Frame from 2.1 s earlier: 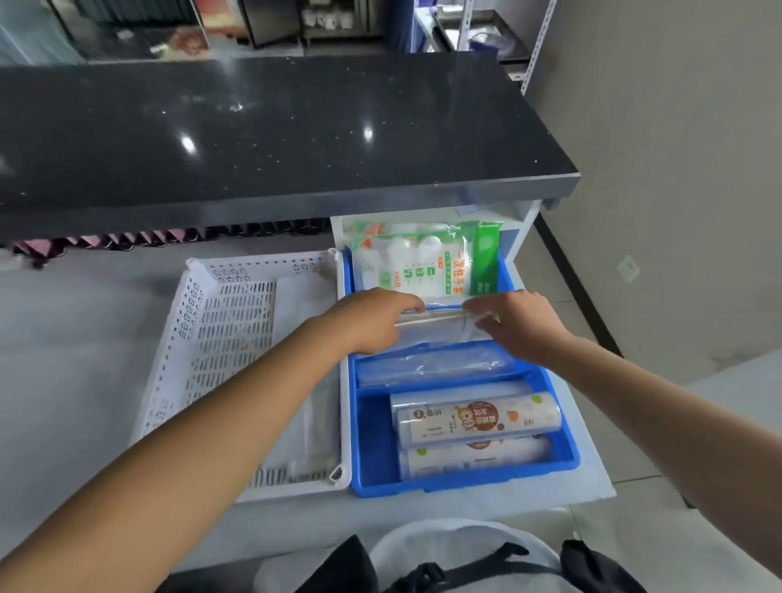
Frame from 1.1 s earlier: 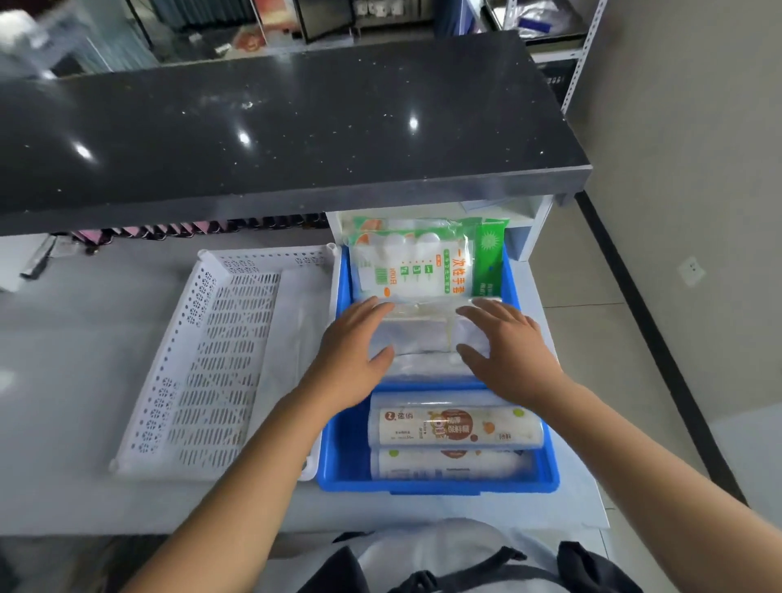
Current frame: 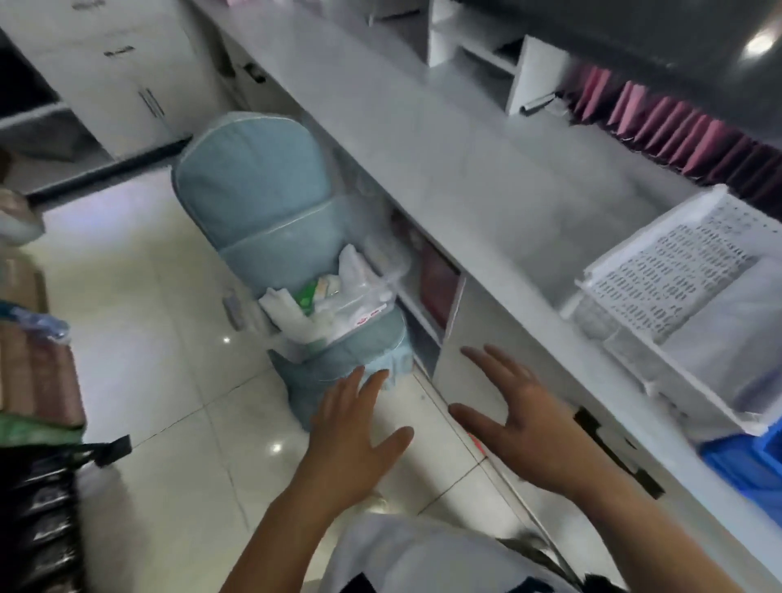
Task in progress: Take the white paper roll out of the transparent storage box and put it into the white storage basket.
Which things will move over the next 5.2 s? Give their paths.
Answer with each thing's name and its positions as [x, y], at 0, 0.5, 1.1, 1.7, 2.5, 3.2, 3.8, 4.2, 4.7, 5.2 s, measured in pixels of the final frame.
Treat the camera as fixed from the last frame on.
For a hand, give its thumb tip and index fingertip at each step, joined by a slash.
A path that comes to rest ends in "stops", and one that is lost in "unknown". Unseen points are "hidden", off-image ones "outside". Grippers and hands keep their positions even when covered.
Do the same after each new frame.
crinkled white roll with rubber band: [291, 315] [291, 315] [291, 315] [296, 312] [300, 315] [294, 292] [277, 279] [249, 247] [345, 209] [484, 204]
flat white roll with rubber band: [356, 279] [356, 279] [356, 279] [356, 279] [356, 279] [354, 279] [331, 268] [334, 249] [454, 200] [537, 214]
left hand: [414, 423]/[388, 364] [270, 361]/[246, 332] [283, 281]/[273, 277] [299, 308]/[291, 319] [305, 316]/[301, 319] [293, 289]/[289, 289] [270, 276]/[270, 277] [239, 252]/[245, 241] [327, 226]/[341, 197] [473, 216]/[480, 195]
right hand: [457, 407]/[466, 341] [345, 323]/[353, 287] [327, 280]/[335, 277] [342, 287]/[357, 294] [344, 286]/[357, 290] [351, 291]/[362, 296] [343, 280]/[342, 280] [344, 264]/[344, 255] [457, 226]/[461, 212] [549, 222]/[562, 207]

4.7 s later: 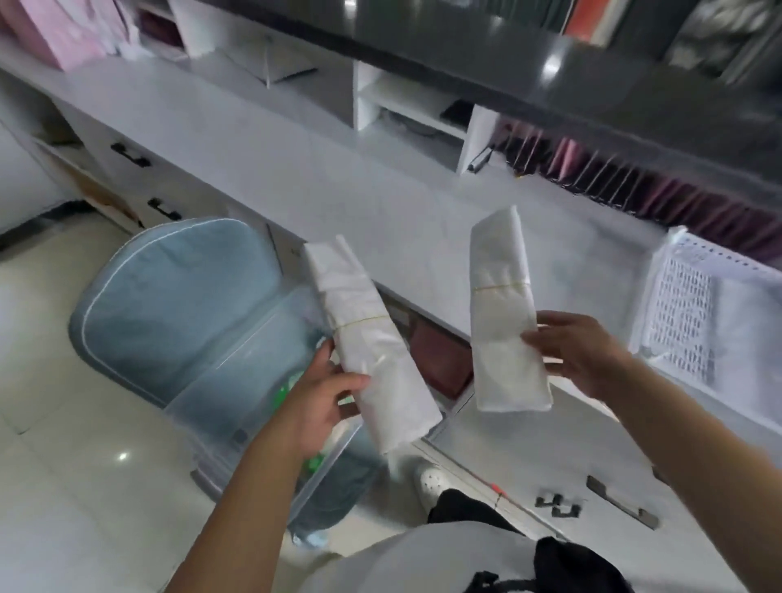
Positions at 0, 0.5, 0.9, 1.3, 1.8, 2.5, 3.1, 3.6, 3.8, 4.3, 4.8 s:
crinkled white roll with rubber band: [370, 345] [496, 287] [492, 290] [492, 290] hidden hidden [479, 293] hidden hidden hidden hidden
flat white roll with rubber band: [505, 311] [539, 281] [529, 287] [546, 276] [491, 286] [484, 267] [491, 286] [507, 272] [572, 273] [739, 328] [700, 316]
left hand: [374, 385]/[362, 334] [502, 308]/[491, 280] [500, 325]/[488, 287] [509, 325]/[495, 287] [464, 244]/[462, 227] [482, 234]/[486, 225] [475, 283]/[472, 282] [506, 254]/[508, 256] [570, 243]/[572, 245] [770, 288]/[750, 289] [659, 312]/[688, 301]
right hand: [524, 342]/[518, 323] [559, 289]/[557, 268] [531, 271]/[540, 267] [552, 263]/[545, 257] [496, 273]/[494, 268] [472, 316]/[488, 274] [498, 273]/[508, 270] [521, 278]/[514, 261] [585, 262]/[573, 252] [762, 311]/[734, 307] [723, 306]/[714, 301]

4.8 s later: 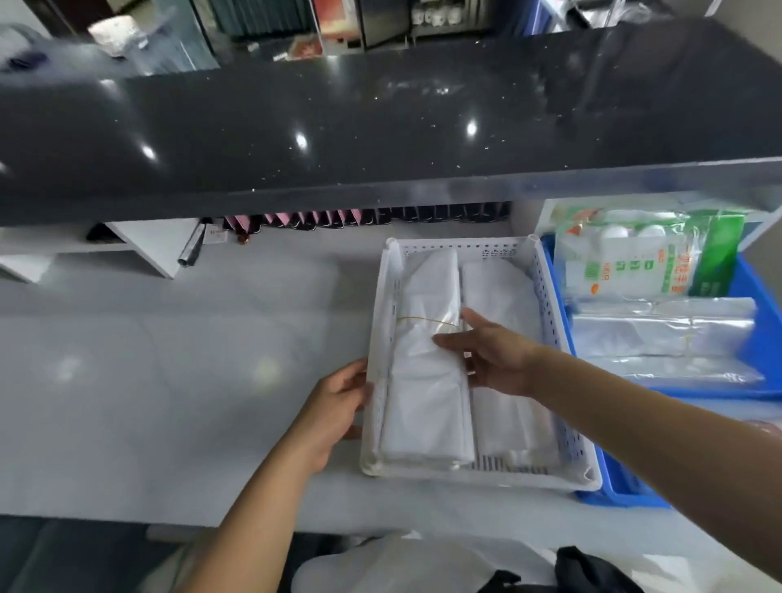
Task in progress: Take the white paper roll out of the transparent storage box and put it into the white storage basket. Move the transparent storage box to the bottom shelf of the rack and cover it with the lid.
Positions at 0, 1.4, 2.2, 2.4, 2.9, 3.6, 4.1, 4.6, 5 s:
left hand: [375, 386]/[394, 361] [370, 386]/[378, 360] outside outside outside outside outside outside outside
right hand: [435, 342]/[434, 330] [388, 324]/[402, 287] outside/[147, 548] outside outside outside outside outside [115, 533]/[156, 509]

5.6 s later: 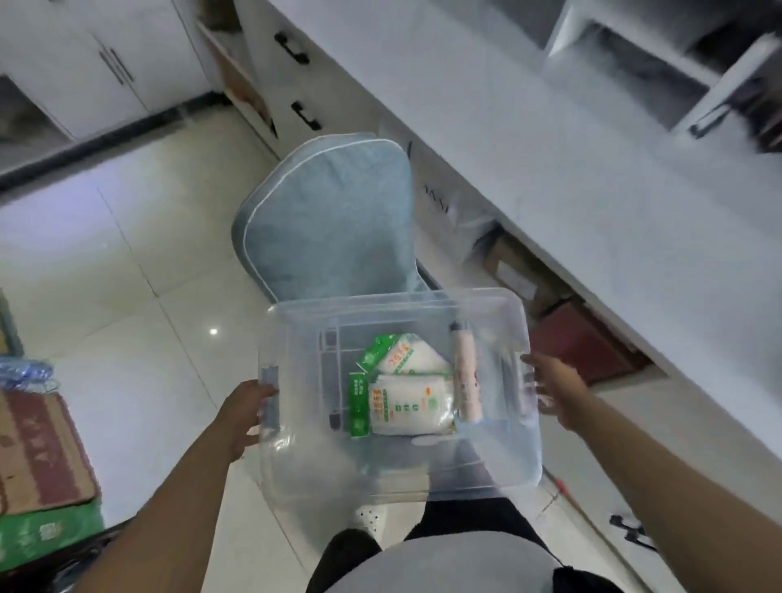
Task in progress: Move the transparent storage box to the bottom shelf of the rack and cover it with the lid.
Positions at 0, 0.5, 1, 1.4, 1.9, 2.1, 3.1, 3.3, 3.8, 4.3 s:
transparent storage box: [400, 394] [542, 568] outside outside outside outside outside outside outside outside
left hand: [279, 391]/[276, 389] [446, 442]/[439, 431] outside outside outside outside outside outside outside outside
right hand: [519, 363]/[519, 371] outside outside unknown

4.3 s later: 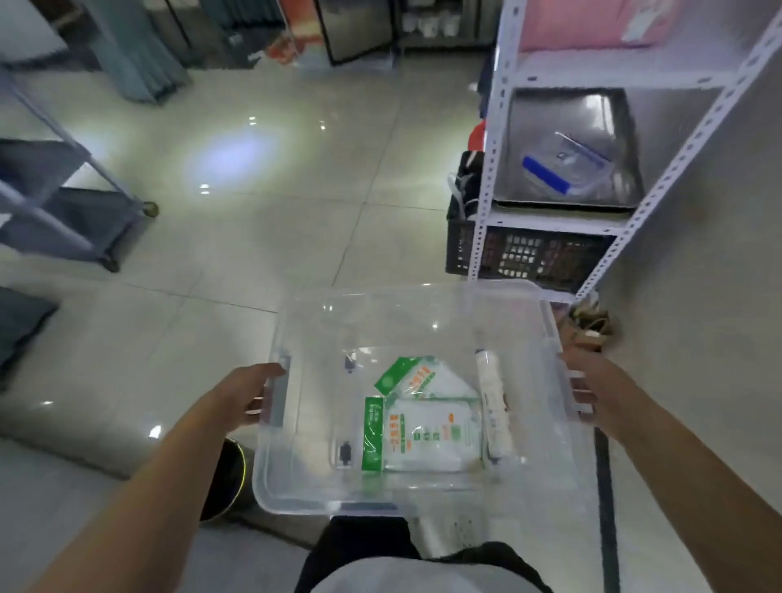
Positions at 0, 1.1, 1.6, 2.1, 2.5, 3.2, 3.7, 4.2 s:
transparent storage box: [422, 401] [369, 82] [403, 58] [419, 96] [430, 153] [436, 174] [434, 174] [432, 170]
transparent box lid: hidden hidden hidden [503, 147] [503, 147] [503, 147] [501, 152] [464, 115]
left hand: [282, 376]/[278, 387] [311, 69]/[309, 77] [375, 37]/[373, 42] [429, 83]/[430, 86] [443, 136]/[445, 137] [471, 146]/[483, 143] [476, 158]/[484, 158] [460, 92]/[465, 84]
right hand: [547, 352]/[548, 360] [439, 71]/[437, 81] [453, 80]/[448, 87] [418, 129]/[415, 130] [423, 185]/[426, 192] [440, 204]/[442, 207] [442, 202]/[445, 208] [440, 201]/[434, 204]

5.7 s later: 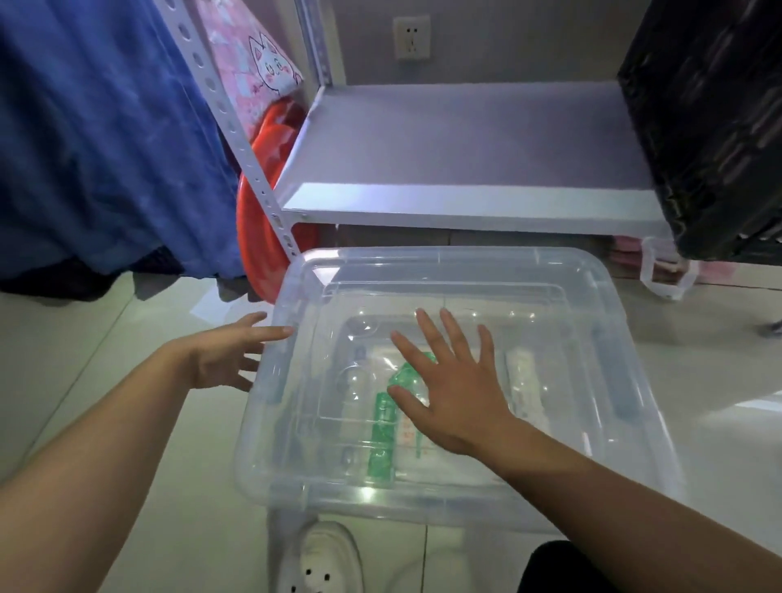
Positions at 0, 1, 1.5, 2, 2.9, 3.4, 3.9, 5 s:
transparent storage box: [450, 403] [450, 403] [450, 403] [450, 403] [487, 412] [624, 317] [619, 113] [526, 30]
transparent box lid: [450, 377] [461, 376] [455, 378] [446, 380] [481, 380] [577, 261] [567, 76] outside
left hand: [294, 334]/[282, 318] [390, 374]/[379, 325] [433, 396]/[429, 337] [436, 396]/[431, 337] [287, 462]/[294, 421] [155, 414]/[188, 318] [206, 238]/[244, 202] outside
right hand: [393, 382]/[395, 330] [433, 361]/[441, 318] [625, 375]/[629, 369] [627, 376]/[642, 356] [670, 500]/[656, 442] outside outside [760, 2]/outside

